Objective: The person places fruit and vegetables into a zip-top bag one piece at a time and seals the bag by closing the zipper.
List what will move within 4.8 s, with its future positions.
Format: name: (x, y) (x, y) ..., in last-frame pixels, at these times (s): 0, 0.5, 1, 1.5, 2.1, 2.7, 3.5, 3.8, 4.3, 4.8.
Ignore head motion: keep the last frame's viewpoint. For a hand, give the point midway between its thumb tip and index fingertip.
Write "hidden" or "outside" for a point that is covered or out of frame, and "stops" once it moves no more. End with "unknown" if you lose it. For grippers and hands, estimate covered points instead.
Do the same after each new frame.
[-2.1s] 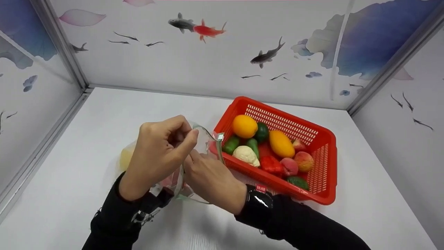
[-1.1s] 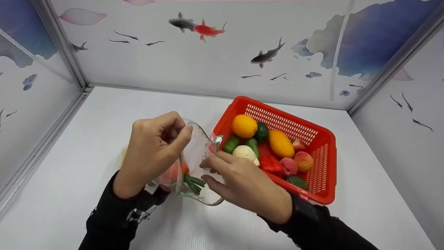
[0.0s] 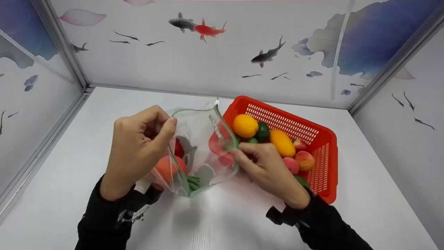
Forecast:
clear zip-top bag with green zipper: (194, 153) (185, 146) (161, 134) (199, 151) (203, 154) stops
orange carrot with green leaves: (178, 167) (174, 175) (151, 165) (172, 174) stops
oblong yellow mango: (282, 143) (282, 143) (282, 143) (282, 143) (282, 143) (279, 140) (277, 140) (282, 136) (292, 128) (292, 124)
left hand: (176, 128) (138, 107) (111, 80) (186, 129) (196, 134) stops
right hand: (236, 162) (246, 124) (222, 116) (233, 155) (294, 129) (283, 145) (281, 143) (286, 138) (297, 131) (299, 128)

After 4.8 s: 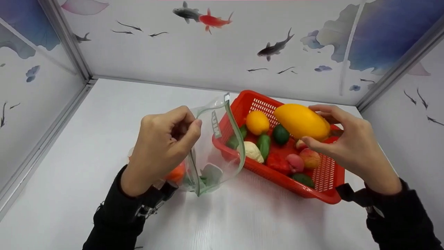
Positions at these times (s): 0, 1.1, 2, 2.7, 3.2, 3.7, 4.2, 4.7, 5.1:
clear zip-top bag with green zipper: (203, 151) (198, 157) (196, 158) (203, 153) stops
oblong yellow mango: (302, 122) (199, 151) hidden (195, 150) stops
orange-red peach: (309, 158) (309, 158) (309, 158) (309, 158) (309, 158) (309, 157) (308, 155) (312, 140) (293, 134)
right hand: (307, 126) (194, 155) unknown

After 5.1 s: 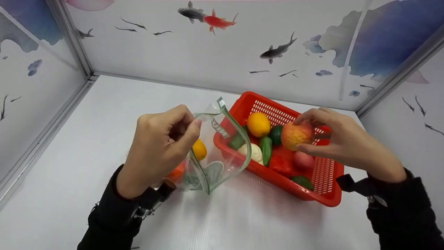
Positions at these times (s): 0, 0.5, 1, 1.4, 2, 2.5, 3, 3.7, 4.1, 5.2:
clear zip-top bag with green zipper: (207, 153) (202, 157) (199, 163) (197, 162) (196, 163) (200, 160) (206, 155) (204, 154) stops
orange-red peach: (297, 136) (231, 145) (199, 151) hidden hidden hidden hidden hidden hidden hidden
right hand: (298, 139) (237, 149) (194, 150) (186, 153) (181, 155) (205, 149) (257, 115) (259, 123) (254, 124) (261, 122)

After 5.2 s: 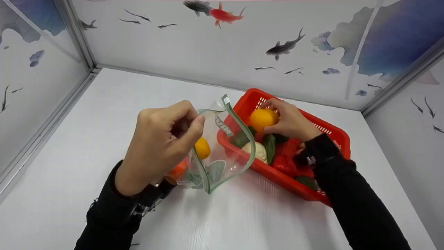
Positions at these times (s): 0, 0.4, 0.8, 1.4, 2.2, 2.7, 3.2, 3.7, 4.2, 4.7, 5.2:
clear zip-top bag with green zipper: (207, 151) (208, 152) (209, 152) (199, 161) (194, 162) (194, 159) (194, 161) (196, 161) (199, 159) (206, 155) (206, 155)
round yellow-orange citrus fruit: (264, 120) (280, 115) (290, 120) (228, 148) hidden hidden (197, 154) stops
right hand: (265, 120) (284, 114) (293, 118) (233, 150) (181, 153) unknown

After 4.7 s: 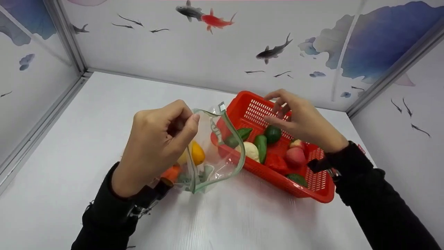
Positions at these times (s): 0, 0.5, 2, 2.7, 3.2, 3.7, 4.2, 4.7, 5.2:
clear zip-top bag with green zipper: (201, 153) (201, 153) (201, 155) (192, 160) (192, 159) (194, 158) (202, 156) stops
pink peach: (295, 156) (295, 156) (280, 132) (212, 154) (205, 160) stops
right hand: (268, 113) (289, 139) (282, 134) (216, 157) (199, 164) (202, 165) (248, 129) (274, 123) (275, 141)

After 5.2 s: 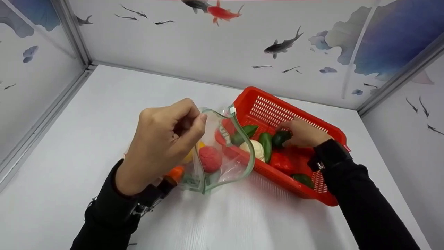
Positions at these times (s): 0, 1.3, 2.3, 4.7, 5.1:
clear zip-top bag with green zipper: (207, 154) (206, 154) (205, 155) (192, 165) (191, 165)
dark green lime: (280, 138) (279, 146) (247, 132) hidden hidden
right hand: (281, 139) (279, 144) (268, 128) (172, 162) (195, 157)

